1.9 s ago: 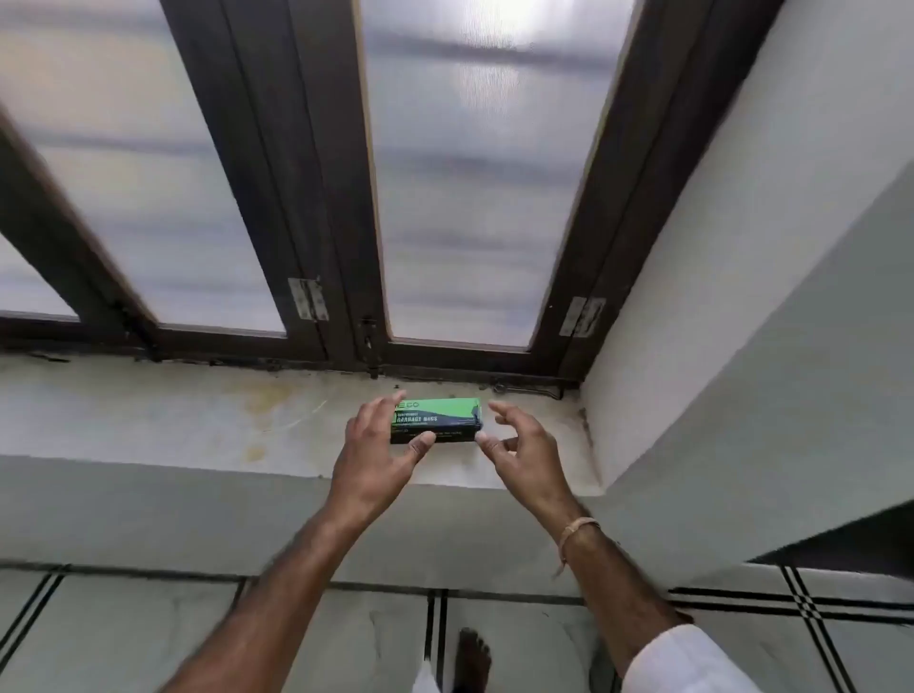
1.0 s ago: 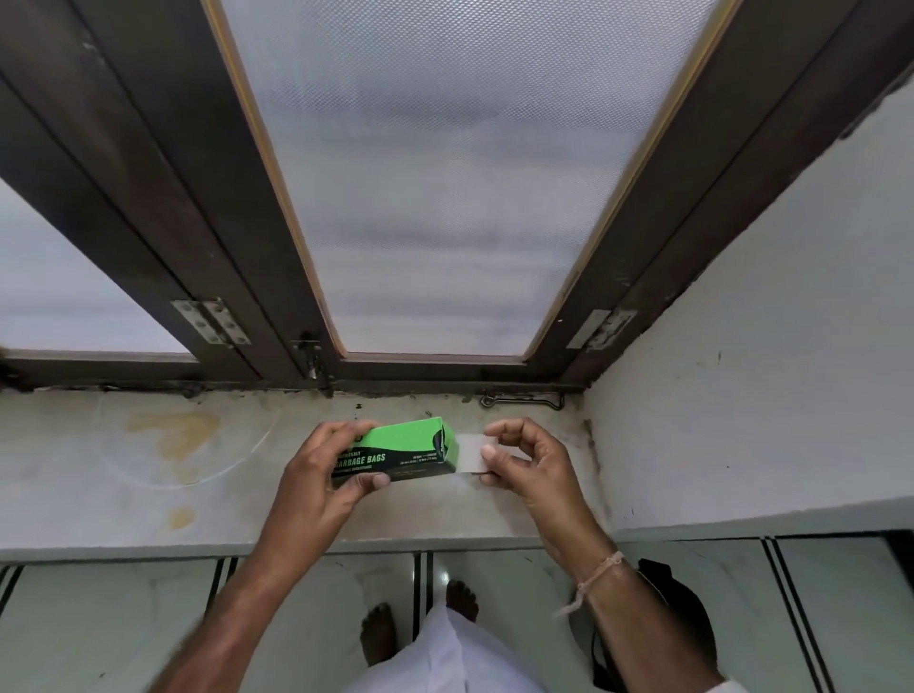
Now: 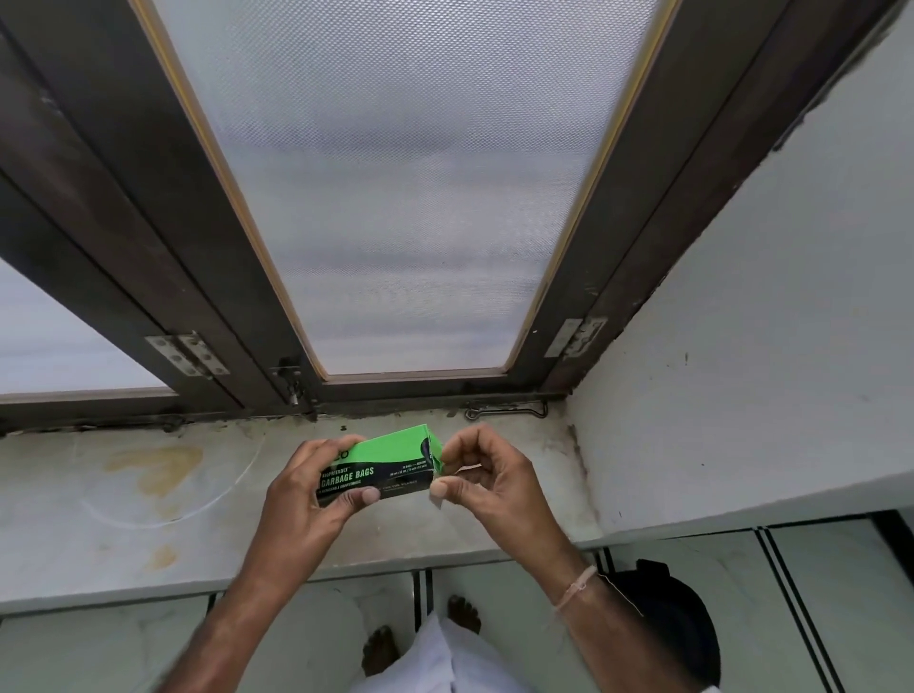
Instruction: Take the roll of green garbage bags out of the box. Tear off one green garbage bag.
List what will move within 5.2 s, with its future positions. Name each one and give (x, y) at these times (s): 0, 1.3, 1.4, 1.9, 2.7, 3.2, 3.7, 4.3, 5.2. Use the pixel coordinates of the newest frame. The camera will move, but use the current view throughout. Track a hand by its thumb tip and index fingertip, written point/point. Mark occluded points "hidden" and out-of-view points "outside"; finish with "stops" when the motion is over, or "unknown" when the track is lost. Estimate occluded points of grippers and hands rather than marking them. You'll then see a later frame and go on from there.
green and black garbage bag box: (377, 466) (392, 460) (393, 460) (414, 404) (385, 469) (347, 471) stops
roll of green garbage bags: hidden hidden hidden (492, 424) (477, 446) (433, 478) (426, 510) (404, 526) (404, 527)
left hand: (377, 490)/(365, 442) (399, 482)/(388, 433) (402, 477)/(390, 428) (414, 443)/(416, 376) (427, 467)/(398, 425) (418, 449)/(433, 445) (432, 465)/(453, 465) (404, 454)/(440, 457) (410, 455)/(444, 461)
right hand: (429, 483)/(447, 459) (448, 479)/(448, 423) (452, 482)/(456, 425) (483, 437)/(475, 404) (505, 458)/(503, 441) (447, 458)/(449, 469) (437, 447)/(437, 453) (493, 414)/(464, 428) (478, 418)/(450, 436)

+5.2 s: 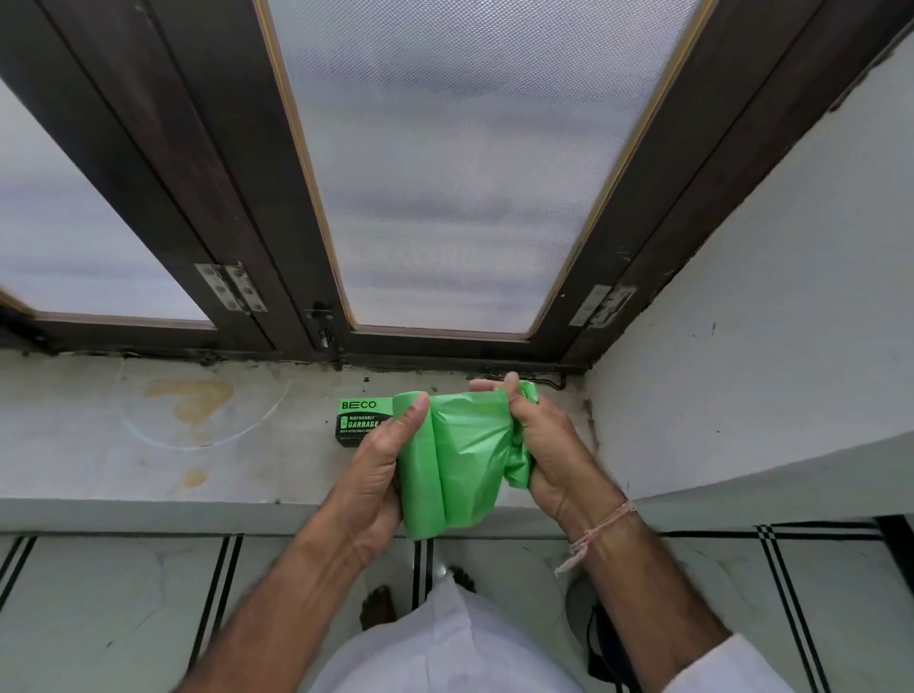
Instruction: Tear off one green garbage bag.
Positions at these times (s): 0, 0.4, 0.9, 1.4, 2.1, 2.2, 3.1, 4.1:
roll of green garbage bags: (420, 466) (405, 458) (420, 463) (402, 467) (375, 473) (372, 478) (430, 514) (456, 509)
single green garbage bag: (481, 450) (474, 446) (475, 443) (476, 451) (451, 470) (453, 473) (500, 491) (516, 488)
left hand: (431, 399)/(462, 411) (418, 393)/(448, 402) (433, 401)/(463, 409) (412, 402)/(440, 412) (389, 410)/(424, 421) (385, 415)/(422, 423) (446, 443)/(472, 443) (456, 438)/(491, 440)
right hand: (498, 375)/(469, 391) (477, 388)/(474, 402) (468, 381)/(448, 397) (482, 405)/(475, 401) (454, 418)/(455, 426) (460, 422)/(460, 425) (501, 431)/(487, 434) (515, 417)/(486, 433)

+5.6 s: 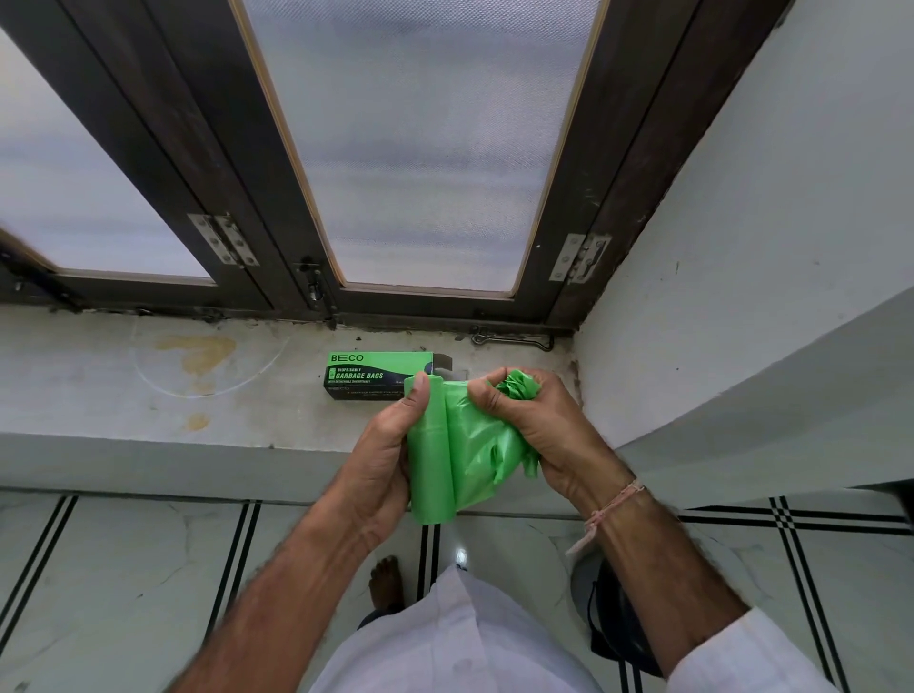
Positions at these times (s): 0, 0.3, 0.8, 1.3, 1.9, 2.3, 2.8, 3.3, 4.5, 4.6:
roll of green garbage bags: (430, 450) (423, 446) (417, 449) (418, 454) (421, 470) (416, 475) (423, 480) (436, 481) (418, 452) (421, 451)
single green garbage bag: (491, 440) (490, 439) (487, 431) (487, 440) (485, 453) (485, 458) (480, 466) (479, 464) (488, 456) (489, 458)
left hand: (427, 378)/(471, 395) (423, 376)/(462, 392) (415, 377)/(456, 391) (412, 382)/(460, 402) (405, 391)/(460, 410) (395, 398)/(453, 415) (409, 403)/(453, 416) (414, 405)/(458, 423) (404, 391)/(427, 397) (414, 392)/(434, 396)
right hand: (471, 387)/(477, 394) (484, 384)/(491, 388) (492, 381)/(477, 378) (464, 392)/(470, 402) (459, 404)/(461, 410) (464, 406)/(457, 405) (452, 413)/(452, 410) (447, 411)/(452, 410) (478, 399)/(476, 403) (474, 393)/(459, 400)

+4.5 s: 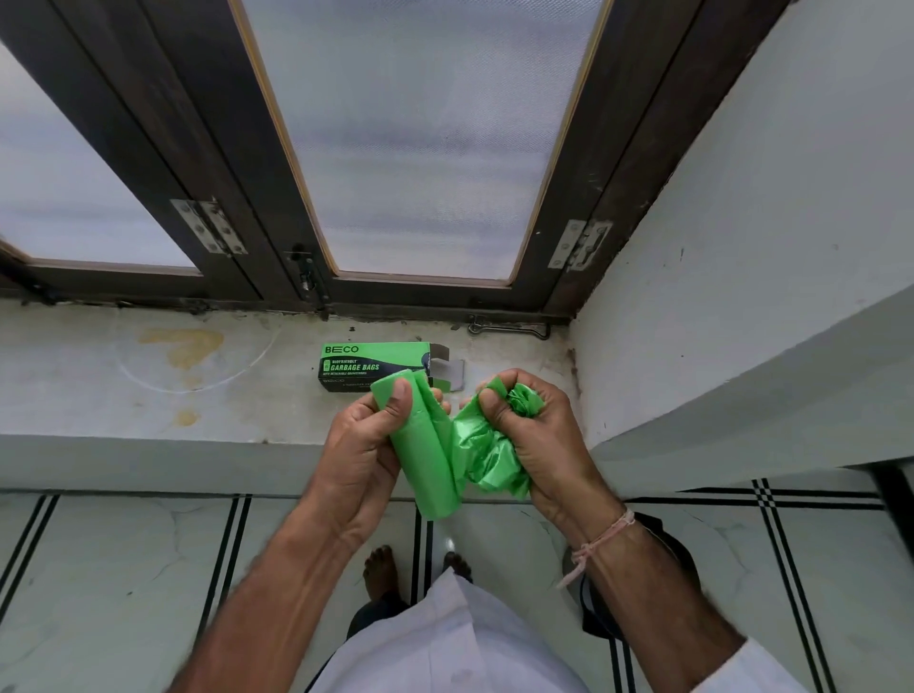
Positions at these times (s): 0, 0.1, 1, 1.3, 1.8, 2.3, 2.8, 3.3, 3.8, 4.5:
green and black garbage bag box: (376, 364) (376, 364) (376, 364) (376, 364) (376, 364) (376, 364) (376, 364) (380, 349) (359, 350) (404, 380)
roll of green garbage bags: (421, 444) (424, 443) (411, 424) (409, 424) (379, 425) (385, 420) (440, 381) (495, 362) (489, 371) (483, 366)
single green garbage bag: (491, 447) (493, 449) (485, 453) (483, 461) (487, 455) (503, 462) (480, 462) (526, 438) (546, 440) (510, 424)
left hand: (406, 383)/(428, 388) (416, 384)/(436, 387) (384, 363)/(415, 365) (401, 359)/(418, 366) (356, 364)/(381, 369) (359, 364)/(377, 363) (395, 338)/(396, 346) (380, 378)/(362, 328) (360, 387)/(351, 335) (400, 413)/(393, 366)
right hand: (480, 390)/(479, 393) (477, 383)/(461, 391) (465, 398)/(469, 408) (461, 397)/(451, 406) (470, 396)/(472, 409) (479, 394)/(465, 404) (463, 398)/(464, 374) (513, 374)/(517, 352) (520, 372)/(513, 350) (485, 376)/(509, 345)

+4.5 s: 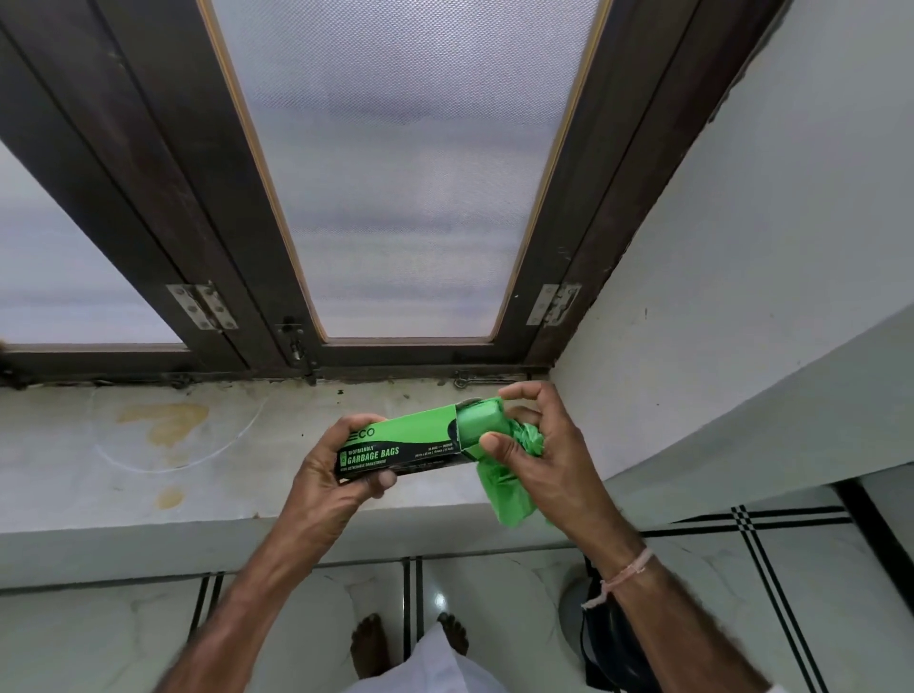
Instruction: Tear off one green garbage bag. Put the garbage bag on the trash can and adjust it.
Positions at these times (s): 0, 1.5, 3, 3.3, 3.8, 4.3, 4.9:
single green garbage bag: (508, 479) (485, 497) (638, 645) outside outside outside outside
left hand: (398, 475)/(388, 429) (394, 488)/(375, 440) (620, 625)/(577, 598) outside outside outside outside
right hand: (482, 434)/(500, 401) (469, 444)/(469, 419) (660, 601)/(631, 592) outside outside outside outside

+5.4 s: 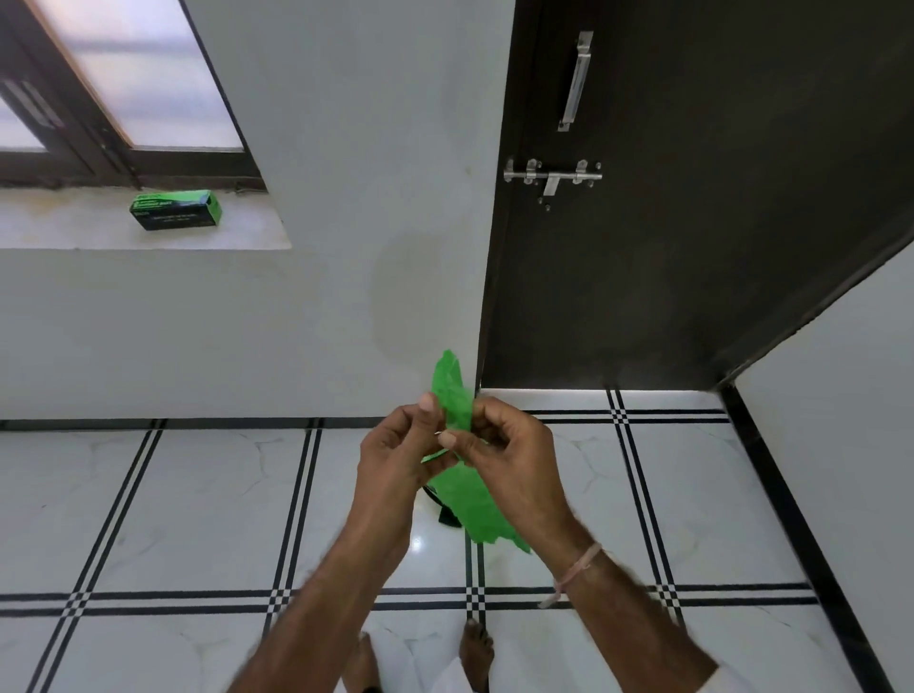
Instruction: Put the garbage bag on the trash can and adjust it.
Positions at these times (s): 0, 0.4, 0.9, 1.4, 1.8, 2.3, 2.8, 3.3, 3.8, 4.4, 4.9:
single green garbage bag: (463, 469) (440, 406) (430, 419) (434, 447) (407, 448) (383, 427) (366, 416) (374, 416) (418, 407) (446, 421) (462, 440)
left hand: (428, 401)/(457, 413) (431, 406)/(445, 420) (364, 426)/(371, 442) (410, 417)/(420, 413) (390, 406)/(408, 418) (371, 397)/(388, 410) (323, 394)/(357, 401) (343, 389)/(363, 414) (365, 380)/(392, 402) (419, 404)/(428, 399) (459, 443)/(435, 415)
right hand: (442, 429)/(446, 410) (443, 426)/(444, 415) (492, 374)/(473, 376) (444, 353)/(441, 377) (410, 351)/(409, 371) (370, 409)/(382, 412) (400, 395)/(388, 406) (423, 400)/(417, 395) (484, 375)/(477, 389) (491, 428)/(484, 420) (488, 445)/(495, 432)

